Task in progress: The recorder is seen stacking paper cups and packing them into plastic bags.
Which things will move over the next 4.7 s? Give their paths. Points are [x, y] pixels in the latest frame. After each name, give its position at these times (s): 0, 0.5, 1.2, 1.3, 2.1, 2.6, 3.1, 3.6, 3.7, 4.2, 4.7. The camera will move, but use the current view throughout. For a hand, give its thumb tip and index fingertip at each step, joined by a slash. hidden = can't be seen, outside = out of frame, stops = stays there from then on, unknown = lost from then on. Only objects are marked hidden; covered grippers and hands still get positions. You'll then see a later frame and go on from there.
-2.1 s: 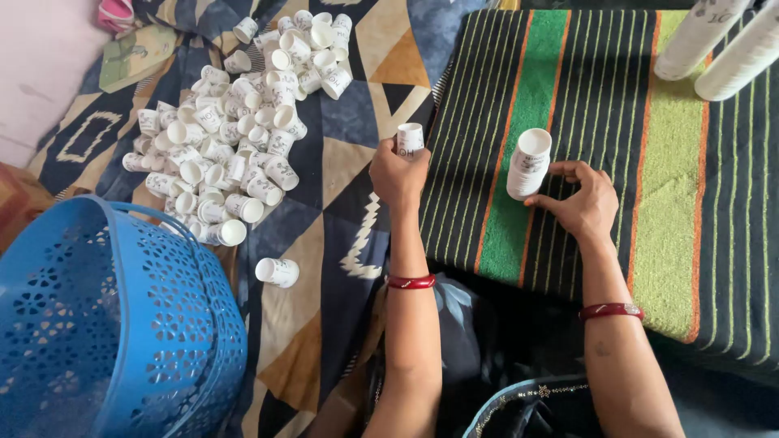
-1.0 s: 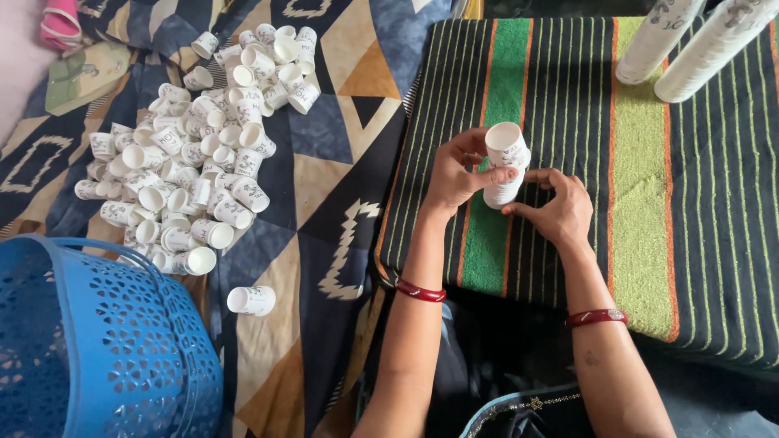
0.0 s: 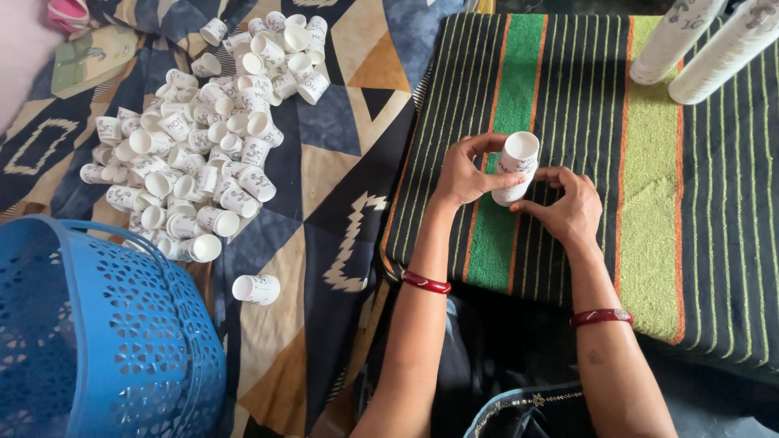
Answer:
white printed paper cup: [313, 85] [313, 85] [310, 90] [309, 89] [310, 126] [359, 151] [458, 123] [512, 145] [513, 148] [515, 154] [509, 151]
left hand: [519, 180]/[513, 147] [489, 159]/[479, 121] [329, 106]/[299, 84] [325, 103]/[295, 82] [329, 127]/[308, 131] [377, 146]/[357, 154] [470, 136]/[452, 123] [518, 168]/[497, 131] [520, 173]/[499, 133] [523, 176]/[507, 141] [451, 133]/[426, 108]

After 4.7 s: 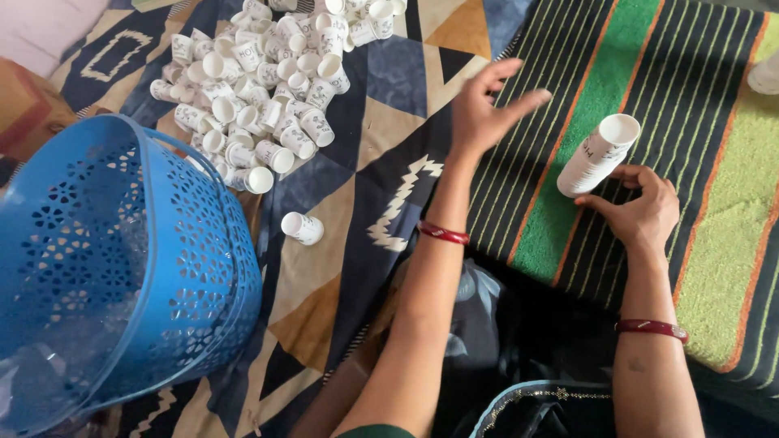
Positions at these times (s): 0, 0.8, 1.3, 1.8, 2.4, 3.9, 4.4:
white printed paper cup: [333, 73] [342, 66] [395, 83] [415, 77] [532, 89] [652, 122] [652, 122]
white printed paper cup: hidden hidden hidden [387, 79] [386, 53] [386, 53] [388, 43]
left hand: [541, 97]/[518, 65] [337, 82]/[338, 80] [385, 96]/[382, 90] [393, 93]/[390, 89] [398, 87]/[377, 80] [527, 147]/[522, 132] [407, 63]/[402, 43]
right hand: [581, 201]/[617, 182] [582, 278]/[589, 245] [408, 100]/[425, 84] [420, 76]/[426, 70] [518, 106]/[558, 61] [618, 175]/[708, 142] [593, 200]/[652, 182]

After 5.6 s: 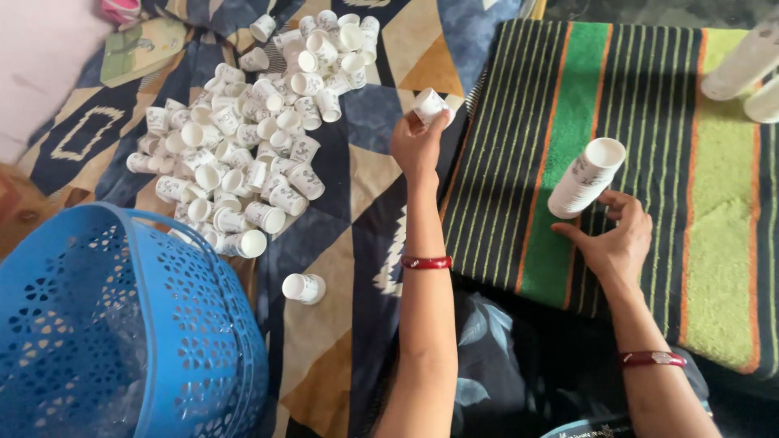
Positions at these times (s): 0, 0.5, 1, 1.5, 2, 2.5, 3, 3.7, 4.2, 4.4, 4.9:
white printed paper cup: [431, 108] [595, 117] [616, 139] [607, 153] [597, 158] [571, 164] stops
white printed paper cup: [304, 288] [304, 288] [304, 288] [304, 288] [304, 288] [304, 288] [307, 267] [340, 162] stops
white printed paper cup: [306, 181] [306, 181] [306, 181] [306, 181] [306, 181] [306, 181] [306, 181] [313, 186] [315, 164] [375, 141] [569, 134]
left hand: [444, 112]/[428, 111] [599, 139]/[573, 116] [614, 167]/[591, 127] [603, 178]/[592, 134] [595, 183]/[583, 144] [433, 179]/[422, 148] [299, 268]/[297, 253] [307, 188]/[313, 178] [326, 173]/[309, 159] [384, 145]/[367, 129] [563, 135]/[549, 111]
right hand: [558, 227]/[608, 198] [555, 225]/[604, 195] [554, 225]/[602, 196] [553, 226]/[600, 197] [552, 228]/[597, 199] [541, 232]/[582, 214] [567, 232]/[601, 226] [501, 245]/[526, 243] [553, 231]/[576, 239] [568, 213]/[609, 213] [544, 218]/[590, 207]

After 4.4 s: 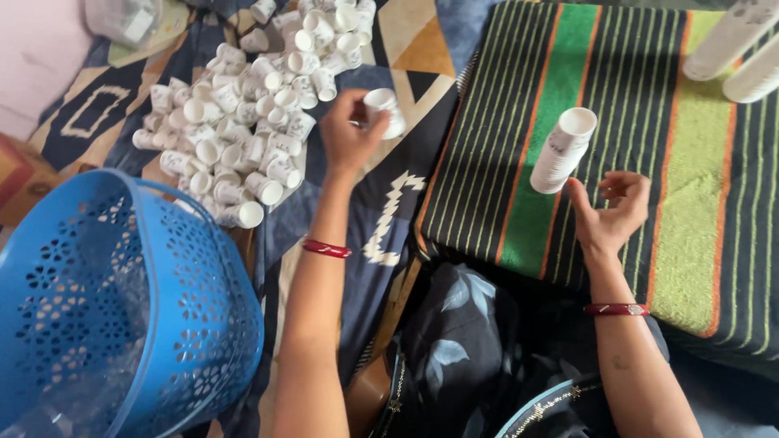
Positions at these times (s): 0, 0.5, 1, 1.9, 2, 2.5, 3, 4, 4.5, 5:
white printed paper cup: [380, 107] [567, 89] [543, 91] [591, 114] [601, 111] [592, 111] [584, 119] [583, 120] hidden hidden
white printed paper cup: hidden hidden hidden [497, 126] [498, 136] [497, 155] [500, 153] [554, 91] [581, 105] [572, 119]
left hand: [388, 112]/[372, 97] [562, 93]/[550, 70] [537, 96]/[522, 76] [496, 123]/[477, 116] [509, 140]/[486, 128] [502, 173]/[484, 141] [502, 173]/[486, 145] [562, 108]/[531, 83] [587, 129]/[561, 92] [576, 142]/[555, 106]
right hand: [569, 179]/[610, 179] [545, 186]/[592, 174] [557, 160]/[611, 149] [577, 139]/[624, 106] [581, 134]/[628, 103] [567, 140]/[610, 113] [561, 147]/[601, 129] [543, 190]/[587, 163] [539, 191]/[582, 165] [531, 195]/[576, 170]

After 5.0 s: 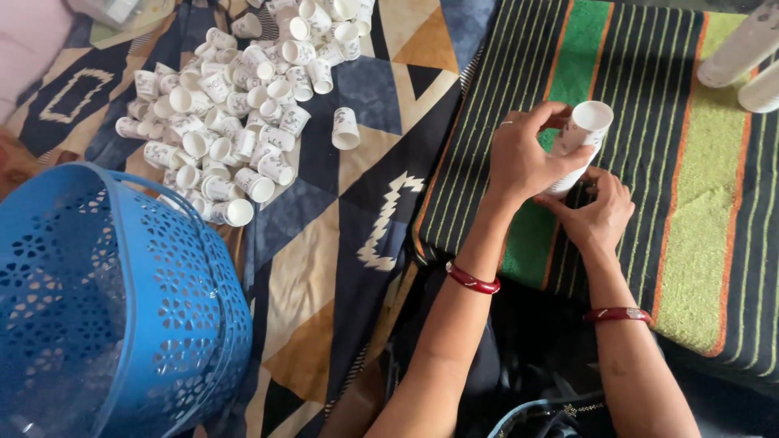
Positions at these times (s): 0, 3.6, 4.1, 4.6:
white printed paper cup: [587, 125] hidden hidden [630, 128]

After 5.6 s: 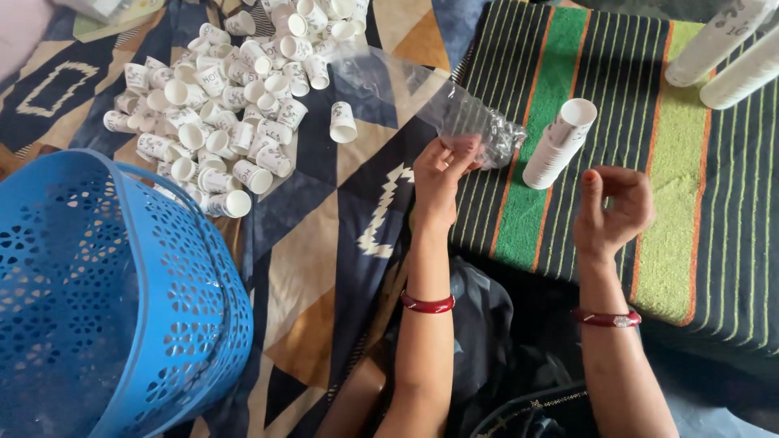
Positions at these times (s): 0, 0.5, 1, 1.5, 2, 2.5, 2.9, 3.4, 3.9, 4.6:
clear plastic sleeve bag: [426, 100] [466, 116] [490, 270] [570, 179] [549, 212] [559, 223] [563, 209] [717, 86] [562, 51] [602, 72]
left hand: [471, 144]/[470, 143] [527, 194]/[526, 174] [541, 178]/[550, 167] [565, 126]/[570, 130] [563, 111]/[564, 114] [563, 112]/[561, 113] [556, 114]/[551, 125] [553, 116]/[548, 130] [537, 133]/[536, 140] [533, 152]/[530, 151]
right hand: [589, 171]/[600, 172] [591, 172]/[584, 168] [589, 171]/[578, 164] [626, 146]/[617, 138] [617, 125]/[610, 127] [612, 126]/[606, 128] [602, 136]/[600, 130] [603, 133]/[600, 136] [597, 137]/[591, 138] [575, 159]/[576, 157]

